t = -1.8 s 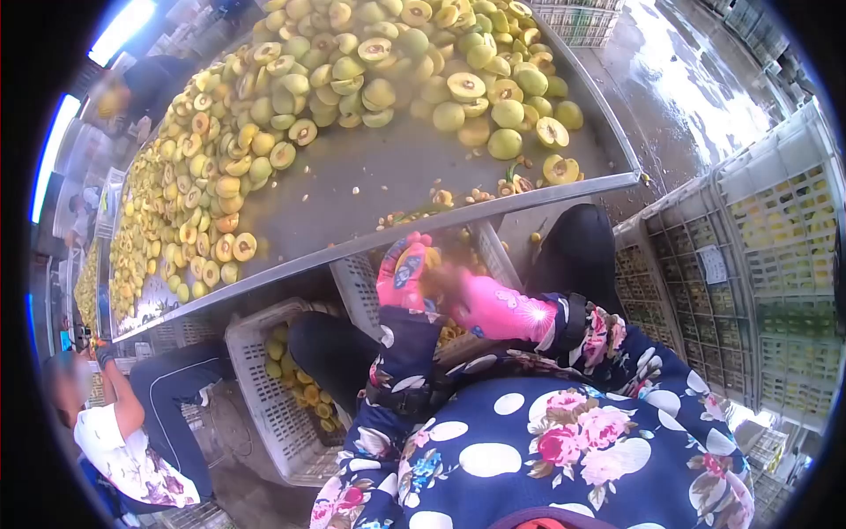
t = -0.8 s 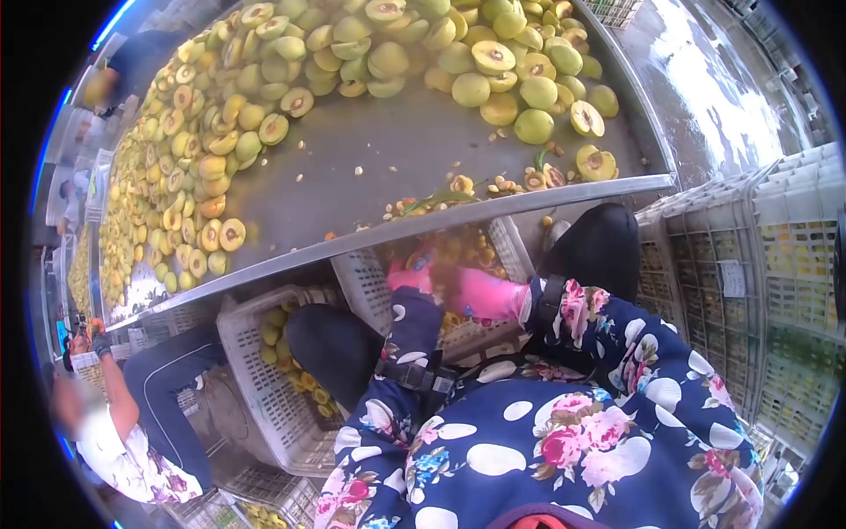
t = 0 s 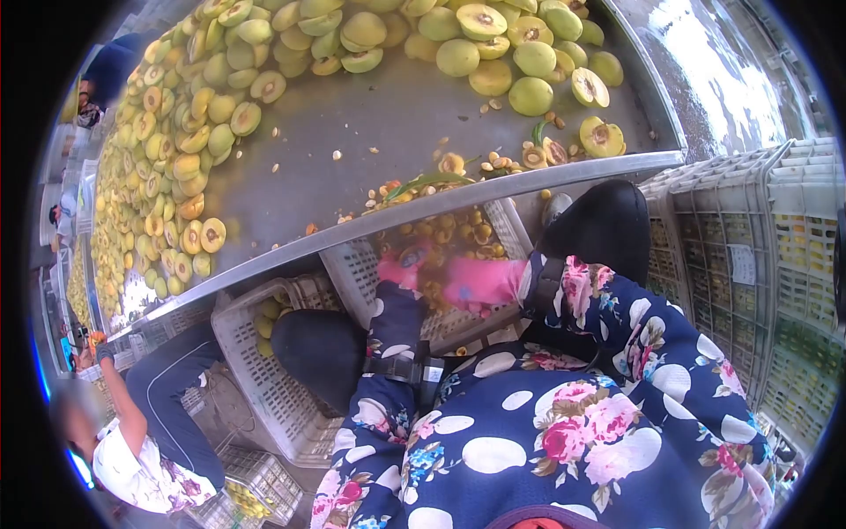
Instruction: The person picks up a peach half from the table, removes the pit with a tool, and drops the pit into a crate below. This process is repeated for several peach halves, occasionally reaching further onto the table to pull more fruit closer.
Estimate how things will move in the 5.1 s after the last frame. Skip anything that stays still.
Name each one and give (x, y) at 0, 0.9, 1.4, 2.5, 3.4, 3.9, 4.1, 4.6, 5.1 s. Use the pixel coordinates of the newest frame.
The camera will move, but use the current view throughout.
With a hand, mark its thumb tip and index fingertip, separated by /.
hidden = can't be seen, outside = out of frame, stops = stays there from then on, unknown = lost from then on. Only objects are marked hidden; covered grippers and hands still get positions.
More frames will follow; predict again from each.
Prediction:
pitting knife: (434, 280) (420, 295) (436, 262) outside outside outside (609, 54) (564, 80) (542, 166)
yellow peach half: (426, 267) (426, 252) (381, 265) hidden hidden hidden hidden hidden hidden
yellow peach half: hidden hidden hidden hidden hidden hidden hidden outside (417, 127)
left hand: (419, 234)/(416, 225) (419, 244)/(417, 231) (376, 250)/(384, 235) outside (381, 42)/(367, 24) (348, 35)/(340, 32) outside outside (362, 112)/(419, 88)
right hand: (448, 301)/(456, 307) (429, 312)/(444, 313) (440, 293)/(445, 284) outside (445, 19)/(440, 16) outside (604, 73)/(581, 58) (558, 92)/(540, 90) (546, 189)/(521, 184)

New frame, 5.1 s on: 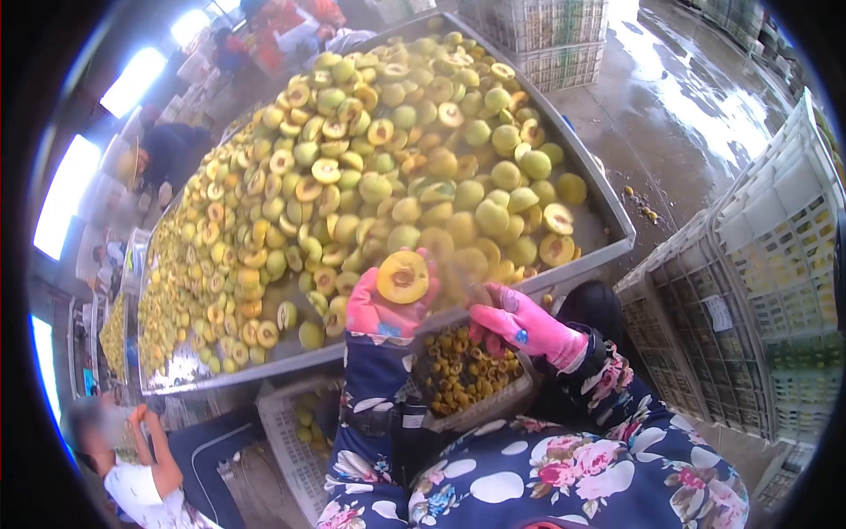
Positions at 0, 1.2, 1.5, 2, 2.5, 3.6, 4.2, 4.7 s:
pitting knife: (478, 294) (457, 355) (461, 371) (438, 396) (444, 393) hidden (429, 383) (431, 386)
yellow peach half: (403, 276) (440, 362) (402, 380) (414, 389) (423, 384) hidden hidden hidden
yellow peach half: hidden (343, 313) (343, 313) (343, 313) (343, 313) (343, 313) (370, 352) (414, 369)
left hand: (370, 270)/(403, 250) (432, 357)/(438, 344) (378, 367)/(391, 354) (386, 372)/(407, 358) (403, 368)/(414, 358) (317, 350)/(312, 321) (348, 339)/(367, 326) (387, 357)/(405, 344)
right hand: (478, 309)/(469, 306) (452, 376)/(450, 369) (461, 392)/(464, 370) (444, 419)/(455, 403) (451, 412)/(447, 396) (461, 416)/(474, 410) (428, 408)/(436, 399) (436, 409)/(444, 388)

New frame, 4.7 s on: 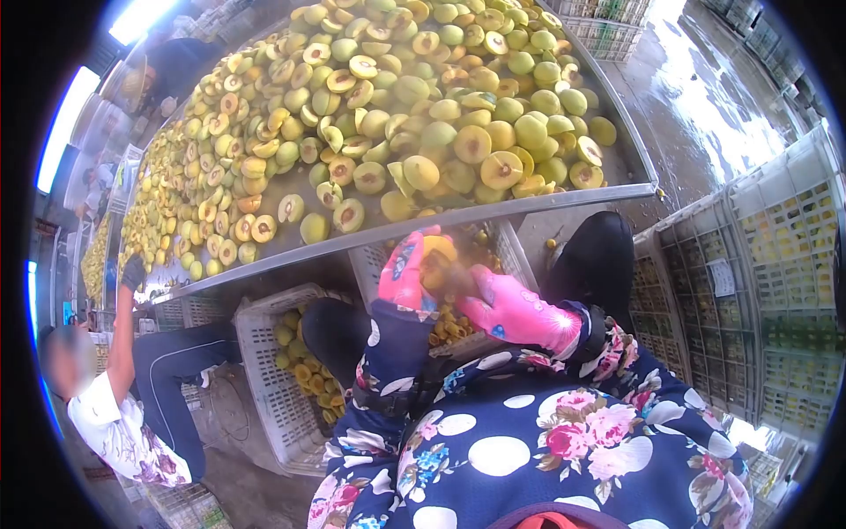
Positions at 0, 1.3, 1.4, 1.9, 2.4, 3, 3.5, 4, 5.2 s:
pitting knife: (457, 278) hidden hidden (466, 281) (447, 267) (450, 278) (451, 275) (446, 282) (493, 215)
yellow peach half: (438, 261) (283, 309) hidden hidden hidden hidden hidden hidden hidden
pale green peach half: (349, 216) (349, 216) (349, 216) (364, 204) (415, 251) (434, 259) (435, 258) (432, 266) (433, 278)
left hand: (414, 239)/(433, 230) (264, 288)/(268, 281) (272, 279)/(265, 279) (373, 200)/(360, 190) (386, 225)/(420, 219) (414, 237)/(431, 233) (414, 241)/(429, 234) (414, 250)/(417, 245) (409, 264)/(425, 244)
right hand: (462, 303)/(469, 284) (486, 331)/(492, 324) (477, 326)/(488, 317) (470, 304)/(478, 296) (451, 296)/(458, 282) (455, 304)/(462, 287) (460, 301)/(465, 286) (453, 309)/(444, 291) (480, 236)/(486, 219)

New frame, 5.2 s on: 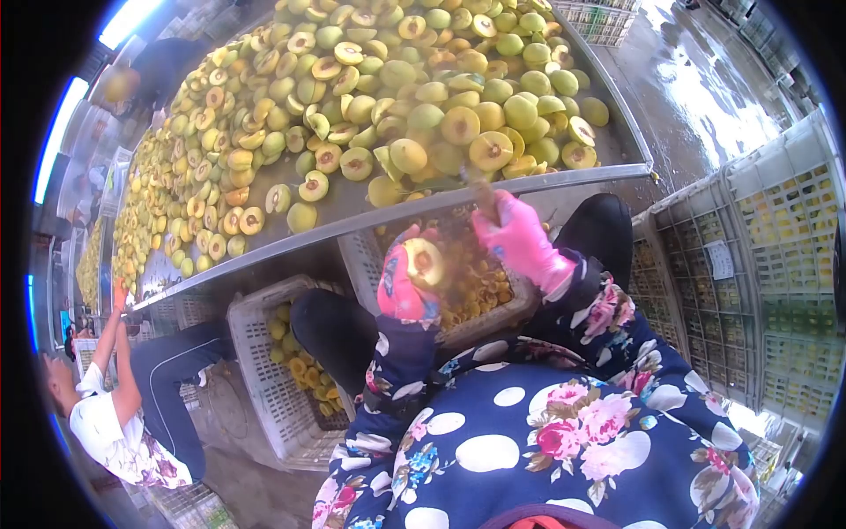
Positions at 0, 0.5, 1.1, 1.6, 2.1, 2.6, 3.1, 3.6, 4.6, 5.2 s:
pitting knife: (482, 196) (453, 247) (465, 271) (461, 269) (456, 270) (449, 280) (444, 265) (431, 274) hidden (440, 201)
pale green peach half: (422, 262) (445, 272) (435, 251) (434, 259) (440, 253) (436, 259) (433, 248) (420, 256) hidden hidden
pale green peach half: (278, 200) (278, 200) (278, 200) (278, 200) (278, 200) (278, 200) (278, 200) (278, 200) (282, 193) (407, 211)
left hand: (396, 249)/(414, 228) (428, 248)/(444, 231) (403, 238)/(429, 216) (403, 232)/(430, 222) (413, 233)/(432, 223) (419, 238)/(429, 237) (409, 228)/(428, 220) (392, 240)/(409, 231) (289, 195)/(277, 194) (413, 219)/(391, 196)
right hand: (470, 218)/(475, 201) (461, 279)/(456, 245) (467, 295)/(470, 287) (465, 297)/(465, 278) (463, 299)/(445, 267) (449, 300)/(449, 277) (454, 290)/(454, 302) (445, 300)/(443, 311) (468, 304)/(478, 300) (432, 222)/(430, 214)

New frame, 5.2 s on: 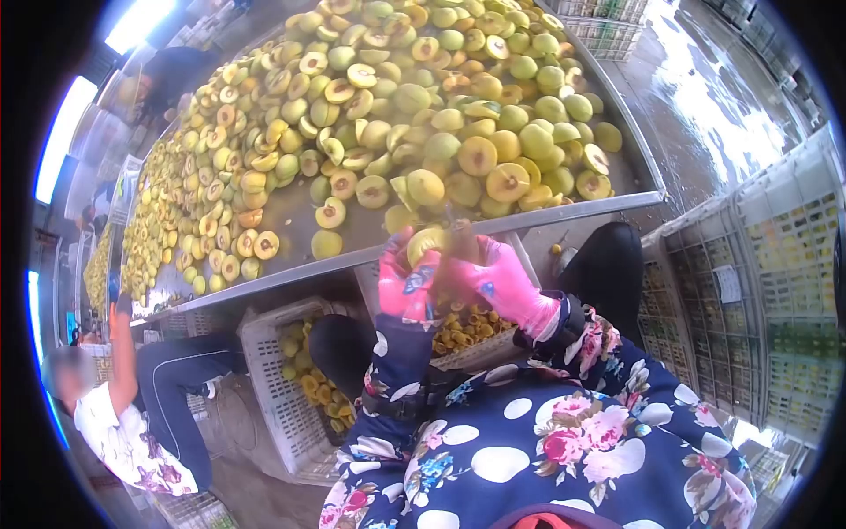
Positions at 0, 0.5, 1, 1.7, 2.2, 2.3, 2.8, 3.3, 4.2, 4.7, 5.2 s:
pitting knife: (459, 238) (476, 274) (463, 302) (457, 309) (444, 310) (441, 309) (441, 312) (439, 305) (443, 303) stops
pale green peach half: (427, 247) (436, 282) (435, 295) (444, 295) (436, 301) (433, 301) (434, 301) (432, 288) hidden hidden hidden
green-skinned peach half: (326, 245) (326, 245) (326, 245) (326, 245) (326, 245) (326, 245) (326, 245) (326, 245) (326, 241) (356, 273) (414, 295)
left hand: (433, 254)/(410, 230) (407, 259)/(430, 245) (406, 273)/(432, 257) (431, 273)/(433, 269) (423, 275)/(422, 274) (421, 275)/(420, 273) (431, 280)/(433, 275) (417, 272)/(425, 263) (332, 228)/(317, 229) (324, 254)/(370, 241) (382, 270)/(426, 257)
right hand: (451, 259)/(449, 250) (472, 304)/(470, 286) (469, 332)/(475, 314) (463, 332)/(443, 308) (453, 332)/(453, 323) (450, 332)/(449, 319) (452, 333)/(460, 341) (444, 325)/(462, 330) (481, 342)/(490, 336) (451, 326)/(452, 312) (455, 326)/(463, 304)

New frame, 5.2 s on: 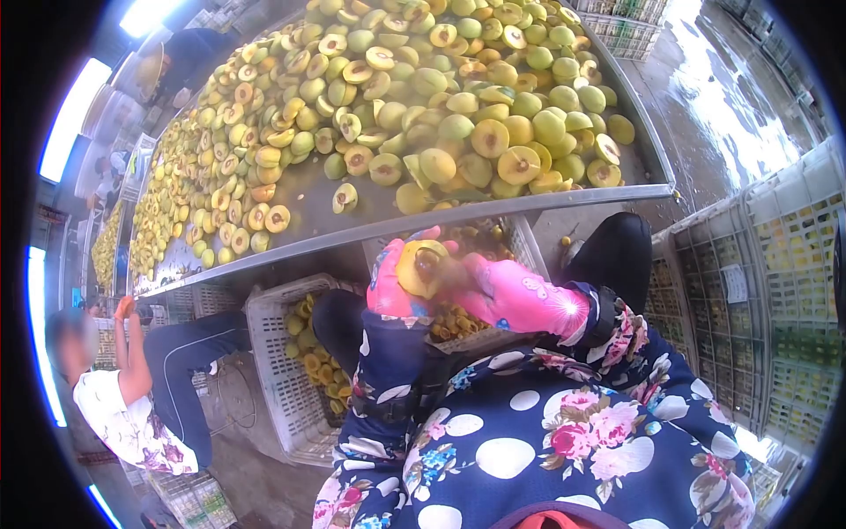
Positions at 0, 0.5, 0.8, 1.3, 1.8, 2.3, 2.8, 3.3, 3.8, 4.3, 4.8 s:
pitting knife: (451, 271) (459, 286) (460, 284) (460, 292) (463, 297) (454, 291) (465, 266) (476, 241) (471, 228) (479, 253) (463, 271)
green-skinned peach half: (420, 267) (438, 281) (440, 279) (450, 281) (453, 292) (444, 268) hidden hidden hidden hidden hidden
pale green peach half: (345, 198) (345, 198) (345, 198) (345, 198) (345, 198) (345, 198) (345, 198) (373, 195) (446, 246) (430, 256) (437, 262)
left hand: (390, 242)/(435, 231) (423, 248)/(452, 260) (424, 249)/(448, 253) (443, 256)/(437, 256) (444, 268)/(448, 267) (426, 250)/(436, 242) (282, 259)/(273, 255) (380, 191)/(374, 180) (439, 233)/(442, 218) (414, 238)/(416, 226) (401, 242)/(429, 229)
right hand: (460, 301)/(469, 280) (479, 311)/(471, 293) (474, 306)/(480, 300) (470, 315)/(470, 303) (470, 321)/(482, 327) (467, 317)/(489, 322) (484, 331)/(493, 319) (471, 262)/(467, 255) (463, 250)/(460, 235) (466, 277)/(479, 271) (471, 302)/(482, 287)

